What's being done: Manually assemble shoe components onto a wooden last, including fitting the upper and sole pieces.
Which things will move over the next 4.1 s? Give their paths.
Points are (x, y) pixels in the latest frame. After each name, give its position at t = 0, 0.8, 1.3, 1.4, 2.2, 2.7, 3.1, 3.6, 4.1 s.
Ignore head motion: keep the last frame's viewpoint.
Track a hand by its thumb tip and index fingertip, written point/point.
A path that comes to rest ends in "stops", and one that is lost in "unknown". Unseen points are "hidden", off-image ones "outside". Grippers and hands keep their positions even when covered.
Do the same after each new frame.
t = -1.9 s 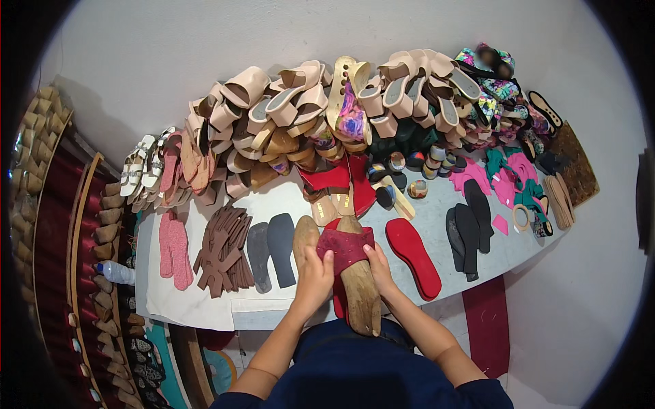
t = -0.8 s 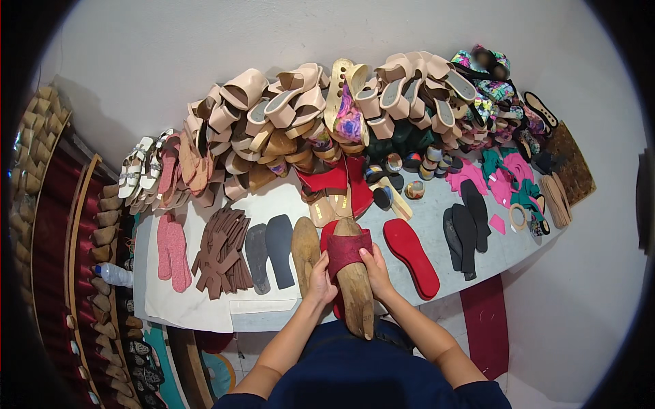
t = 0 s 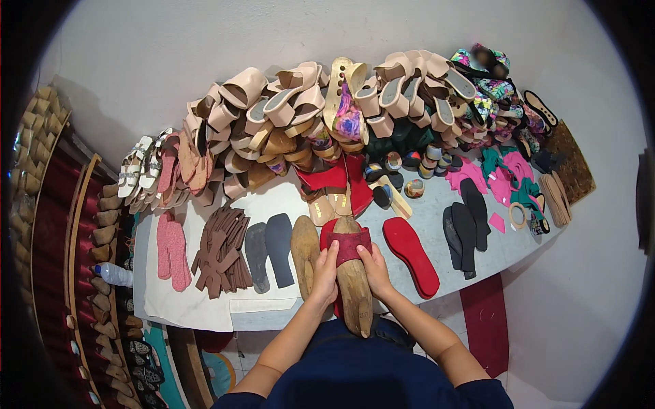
wooden shoe last: (352, 281) (347, 280) (353, 280) (354, 280) (349, 282) (339, 272) (352, 270) (350, 270) (356, 280)
red sandal with maroon strap: (346, 251) (340, 250) (350, 252) (351, 252) (346, 252) (331, 245) (336, 245) (328, 245) (300, 241)
left hand: (334, 243)/(344, 242) (329, 244)/(338, 240) (341, 243)/(347, 240) (341, 242)/(347, 239) (332, 243)/(345, 241) (317, 240)/(328, 236) (317, 237)/(329, 231) (308, 234)/(338, 225) (270, 221)/(297, 208)
right hand: (359, 247)/(356, 242) (363, 250)/(350, 248) (385, 206)/(349, 204) (386, 205)/(348, 202) (384, 233)/(358, 226) (342, 305)/(360, 254) (361, 301)/(367, 249) (362, 308)/(362, 250) (383, 300)/(359, 277)

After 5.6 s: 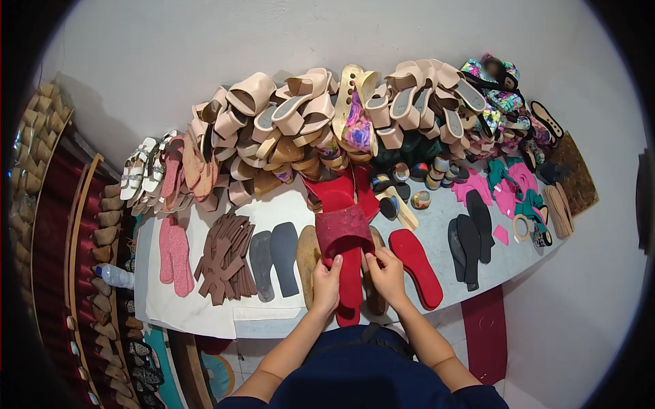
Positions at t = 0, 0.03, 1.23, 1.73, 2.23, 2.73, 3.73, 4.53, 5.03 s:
red sandal with maroon strap: (347, 251) (346, 250) (354, 250) (359, 248) (360, 248) (357, 249) (356, 248) (341, 244) (353, 263)
left hand: (340, 257)/(342, 250) (340, 256)/(342, 249) (349, 258)/(347, 248) (336, 254)/(327, 240) (346, 255)/(339, 243) (346, 261)/(343, 251) (352, 255)/(353, 245) (346, 260)/(353, 253) (348, 265)/(365, 269)
right hand: (370, 253)/(371, 253) (369, 254)/(371, 253) (372, 253)/(369, 248) (376, 253)/(376, 250) (376, 252)/(374, 251) (374, 253)/(373, 252) (373, 252)/(373, 252) (354, 273)/(346, 258) (374, 216)/(373, 209)

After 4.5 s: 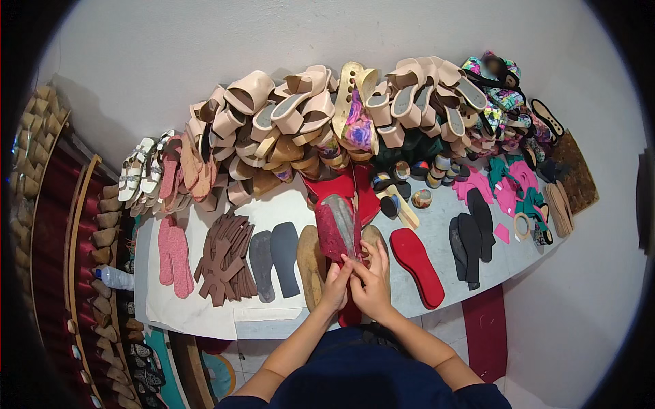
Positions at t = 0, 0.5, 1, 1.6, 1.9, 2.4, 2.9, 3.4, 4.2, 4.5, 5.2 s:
red sandal with maroon strap: (341, 245) (354, 265) (360, 270) (363, 273) (362, 270) (358, 266) (357, 264) stops
left hand: (346, 262)/(353, 254) (348, 267)/(366, 271) (365, 274)/(373, 277) (367, 273)/(374, 276) (366, 275)/(370, 277) (354, 271)/(361, 277) (360, 269)/(365, 274) (364, 270)/(365, 275) (349, 259)/(363, 263) (333, 256)/(362, 265) (356, 271)/(361, 274)
right hand: (355, 275)/(347, 259) (375, 218)/(374, 211) (345, 208)/(358, 208) (343, 208)/(349, 204) (345, 201)/(350, 211) (375, 177)/(358, 186) (380, 208)/(381, 199) (399, 197)/(402, 192) (375, 227)/(377, 215) (386, 214)/(390, 204) (369, 196)/(373, 185)

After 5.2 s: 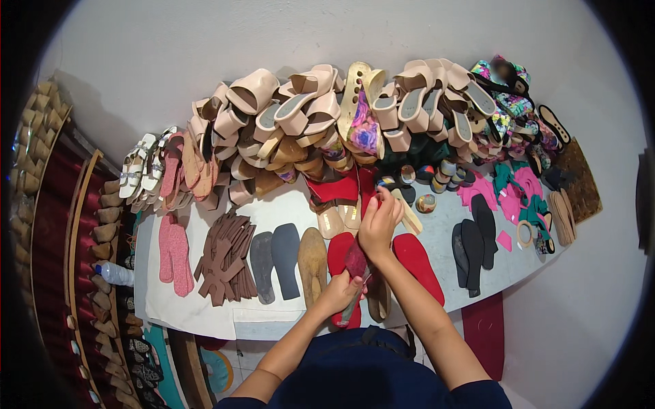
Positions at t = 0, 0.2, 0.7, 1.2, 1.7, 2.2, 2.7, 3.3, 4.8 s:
red sandal with maroon strap: (356, 268) (363, 268) (367, 268) (377, 264) (381, 275) (413, 267) (439, 257) (442, 256) (446, 258)
black sole piece: (472, 253) (472, 253) (472, 253) (472, 253) (472, 253) (472, 253) (470, 253) (494, 245) hidden
left hand: (358, 277)/(363, 279) (356, 275)/(365, 281) (353, 270)/(370, 278) (358, 262)/(381, 276) (367, 269)/(387, 283) (391, 257)/(420, 270) (417, 256)/(443, 258) (421, 261)/(444, 257) (430, 259)/(449, 257)
right hand: (374, 201)/(379, 190) (380, 189)/(378, 185) (404, 183)/(400, 180) (441, 192)/(441, 185) (413, 214)/(419, 205) (445, 230)/(457, 220) (458, 248)/(477, 226) (491, 232)/(491, 221) (449, 235)/(456, 221)

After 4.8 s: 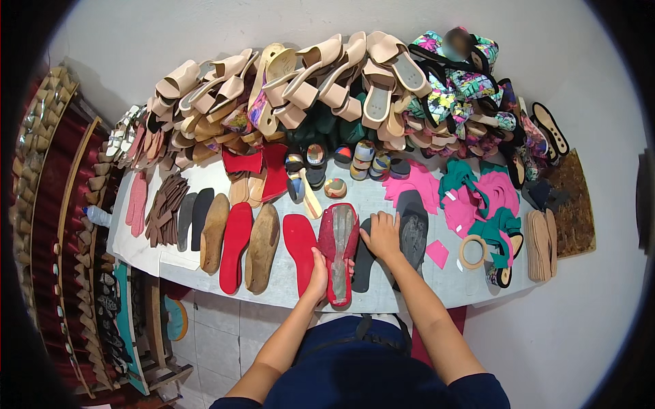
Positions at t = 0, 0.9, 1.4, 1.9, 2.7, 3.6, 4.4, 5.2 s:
red sandal with maroon strap: (339, 252) (352, 238) (351, 238) (352, 237) (351, 239) (345, 248) (347, 248) (346, 242)
smooth black outsole: (364, 256) (368, 236) (365, 236) (365, 235) (366, 236) (357, 241) (359, 242) (361, 236)
left hand: (313, 246)/(347, 252) (330, 234)/(355, 231) (333, 233)/(368, 241) (335, 233)/(369, 243) (373, 260)/(367, 239) (359, 262)/(361, 248) (351, 276)/(364, 261) (344, 275)/(360, 256)
right hand: (362, 230)/(375, 215) (376, 178)/(378, 194) (375, 175)/(376, 187) (378, 167)/(377, 181) (376, 168)/(377, 179) (356, 173)/(368, 199) (370, 172)/(375, 199) (384, 160)/(373, 193)

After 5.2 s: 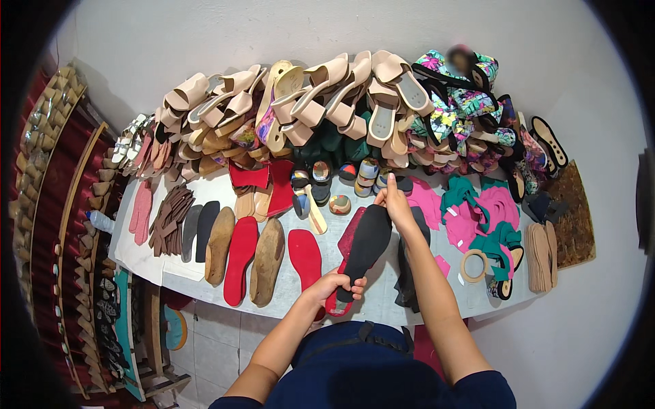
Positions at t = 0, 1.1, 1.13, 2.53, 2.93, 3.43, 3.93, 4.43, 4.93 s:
red sandal with maroon strap: (350, 257) (323, 268) (320, 267) (336, 247) (341, 252) (339, 252) (338, 255) (335, 249) (336, 248)
smooth black outsole: (364, 251) (331, 256) (328, 255) hidden hidden hidden hidden hidden hidden
left hand: (348, 289)/(364, 271) (326, 286)/(332, 283) (320, 283)/(327, 280) (339, 270)/(326, 244) (337, 274)/(323, 255) (339, 272)/(327, 254) (337, 276)/(326, 258) (334, 290)/(330, 270) (334, 295)/(330, 273)
right hand: (387, 177)/(376, 209) (352, 220)/(358, 212) (354, 220)/(360, 211) (349, 244)/(354, 231) (350, 255)/(353, 245) (350, 252)/(353, 241) (350, 256)/(358, 244) (342, 261)/(353, 242) (335, 269)/(339, 248)

